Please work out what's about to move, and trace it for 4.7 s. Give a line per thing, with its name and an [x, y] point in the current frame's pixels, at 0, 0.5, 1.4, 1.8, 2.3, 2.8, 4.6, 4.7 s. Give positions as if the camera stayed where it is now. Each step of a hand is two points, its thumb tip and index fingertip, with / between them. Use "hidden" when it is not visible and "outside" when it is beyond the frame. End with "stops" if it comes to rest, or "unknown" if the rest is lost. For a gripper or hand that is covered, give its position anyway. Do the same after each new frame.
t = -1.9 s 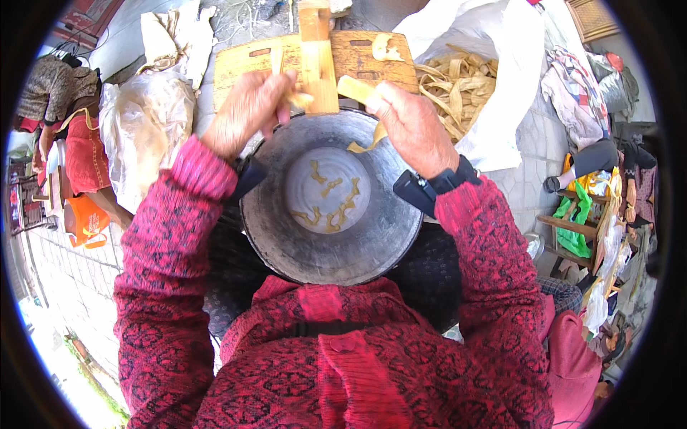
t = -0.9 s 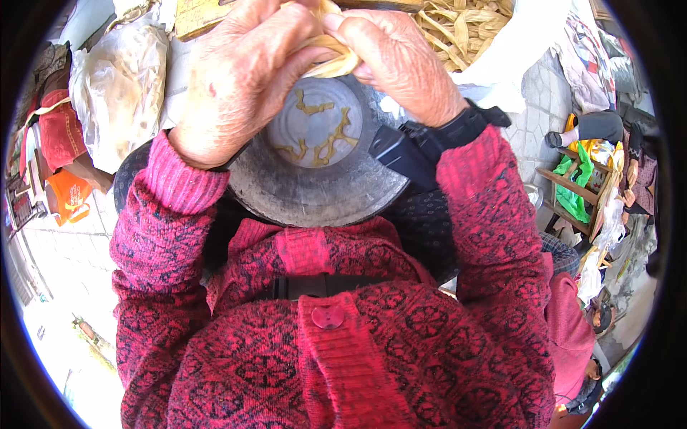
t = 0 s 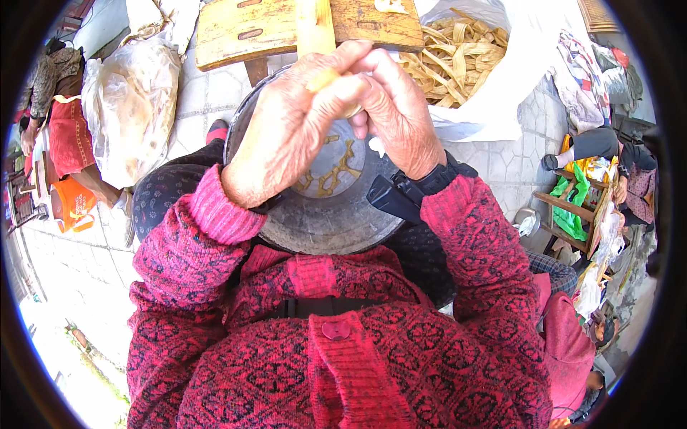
long tan tofu skin strip: [325, 80] [346, 77] [318, 73] outside [359, 125] [330, 105] [356, 95] [351, 93]
left hand: [364, 89]/[367, 51] [259, 23]/[338, 36] [265, 37]/[271, 42] outside [330, 105]/[319, 134] [314, 97]/[322, 110] [262, 39]/[336, 61] [253, 36]/[327, 55]
right hand: [356, 78]/[345, 72] [378, 87]/[379, 91] [346, 83]/[356, 93] outside [294, 197]/[295, 190] [335, 118]/[339, 98] [391, 87]/[380, 93] [384, 91]/[380, 95]

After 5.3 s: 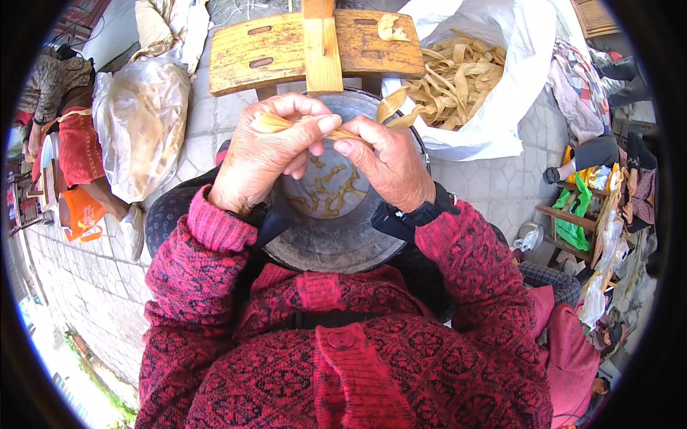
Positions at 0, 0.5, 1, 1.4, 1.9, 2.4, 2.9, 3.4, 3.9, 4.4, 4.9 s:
long tan tofu skin strip: [341, 134] [327, 133] [332, 22] [306, 149] [372, 129] [337, 146] [340, 129] [342, 132] [362, 120] [347, 120] [331, 30]
small tofu skin knot: hidden hidden hidden hidden hidden hidden hidden hidden [304, 108] [267, 114] [231, 1]
left hand: [330, 119]/[331, 119] [283, 112]/[279, 110] [303, 11]/[302, 13] [309, 105]/[285, 119] [350, 144]/[355, 160] [326, 146]/[334, 137] [332, 119]/[336, 83] [367, 127]/[368, 97] [270, 64]/[341, 69] [322, 100]/[325, 107] [271, 5]/[280, 14]
right hand: [336, 146]/[340, 139] [349, 150]/[356, 151] [359, 30]/[367, 36] [333, 159]/[332, 151] [290, 268]/[286, 258] [332, 126]/[331, 121] [352, 131]/[345, 122] [358, 122]/[353, 113] [384, 122]/[388, 125] [344, 133]/[353, 118] [370, 43]/[386, 58]

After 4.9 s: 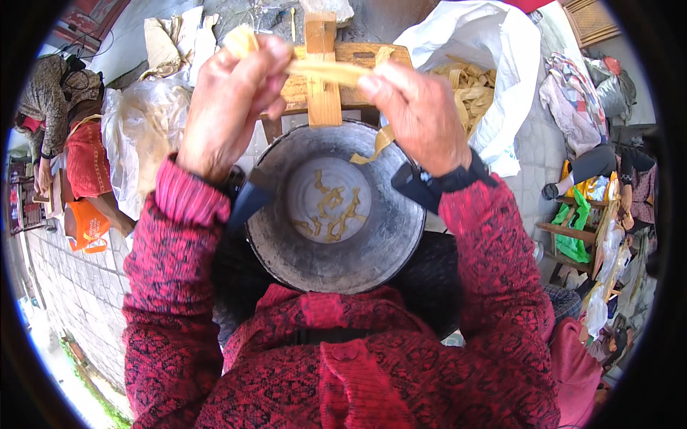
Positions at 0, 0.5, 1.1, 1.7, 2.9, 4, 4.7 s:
long tan tofu skin strip: [331, 72] [364, 106] [364, 219] [339, 180] [351, 184] [322, 157] [348, 162]
small tofu skin knot: [240, 42] [256, 64] hidden hidden hidden hidden hidden
left hand: [276, 47]/[284, 56] [280, 68]/[274, 78] [375, 180]/[386, 209] [326, 175]/[333, 168] [328, 170]/[355, 149] [294, 129]/[300, 129] [328, 142]/[323, 141]
right hand: [366, 84]/[380, 95] [365, 117]/[377, 122] [281, 339]/[292, 317] [346, 153]/[344, 166] [378, 149]/[372, 138] [326, 182]/[333, 155] [347, 184]/[353, 154]

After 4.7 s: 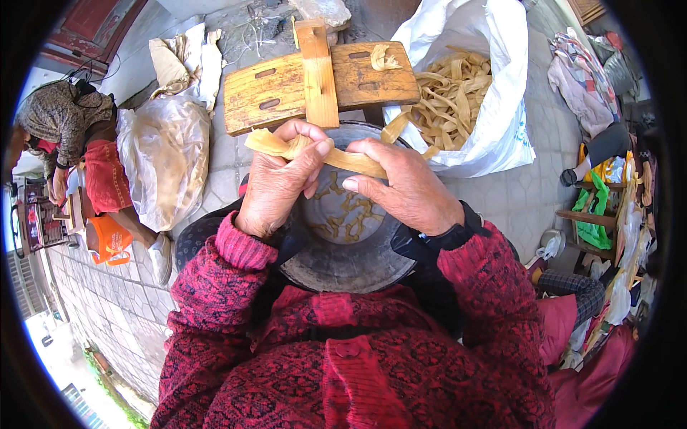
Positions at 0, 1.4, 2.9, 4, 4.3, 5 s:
long tan tofu skin strip: [349, 161] [345, 164] [363, 160] [335, 157] [353, 171] [322, 169]
left hand: [327, 143]/[322, 142] [330, 175]/[342, 151] [366, 187]/[357, 153] [359, 170]/[353, 155] [335, 154]/[333, 153] [299, 141]/[297, 144]
right hand: [350, 182]/[354, 153] [360, 162]/[361, 152] [372, 154]/[373, 154] [358, 173]/[359, 190] [361, 178]/[362, 185] [343, 190]/[351, 188]

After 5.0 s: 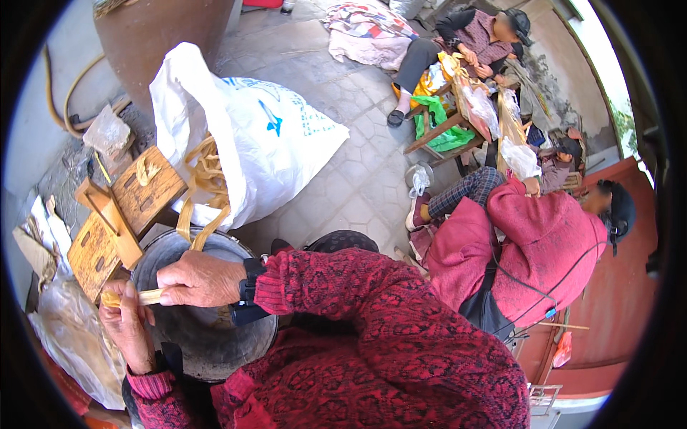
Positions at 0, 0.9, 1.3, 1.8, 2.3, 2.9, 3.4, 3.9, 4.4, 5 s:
long tan tofu skin strip: [149, 296] [147, 303] [148, 304] [145, 303] [142, 304] [147, 304] [99, 217] [139, 255] [172, 304] [162, 303]
left hand: [125, 286]/[126, 288] [118, 300]/[123, 301] [101, 292]/[126, 299] [95, 300]/[126, 304] [88, 302]/[114, 297] [122, 304]/[126, 301] [75, 229]/[83, 232] [125, 272]/[129, 277] [168, 287]/[191, 287] [154, 299]/[143, 296]
right hand: [168, 303]/[177, 295] [169, 308]/[177, 299] [167, 306]/[180, 294] [169, 307]/[180, 294] [165, 307]/[174, 294] [171, 307]/[177, 301] [117, 206]/[135, 198] [156, 257]/[164, 252] [206, 404]/[202, 394] [144, 289]/[160, 287]

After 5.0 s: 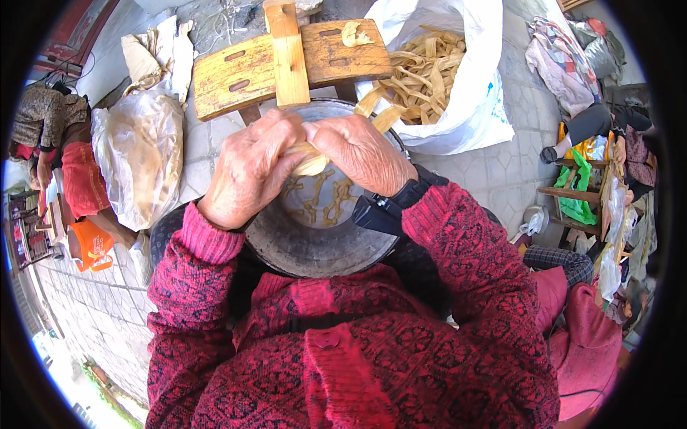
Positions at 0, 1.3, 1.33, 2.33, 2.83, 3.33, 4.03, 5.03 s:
long tan tofu skin strip: [309, 161] [316, 128] [317, 128] [278, 144] [285, 141] [284, 142] [277, 139] [290, 38]
left hand: [300, 151]/[297, 140] [223, 90]/[297, 99] [218, 90]/[289, 96] [222, 101]/[262, 112] [265, 119]/[268, 131] [272, 126]/[266, 131] [236, 117]/[238, 120] [258, 31]/[259, 33]
right hand: [302, 134]/[314, 144] [335, 134]/[351, 132] [339, 132]/[355, 131] [299, 160]/[315, 163] [302, 154]/[318, 156] [299, 160]/[310, 160] [302, 160]/[316, 155] [319, 44]/[334, 50]

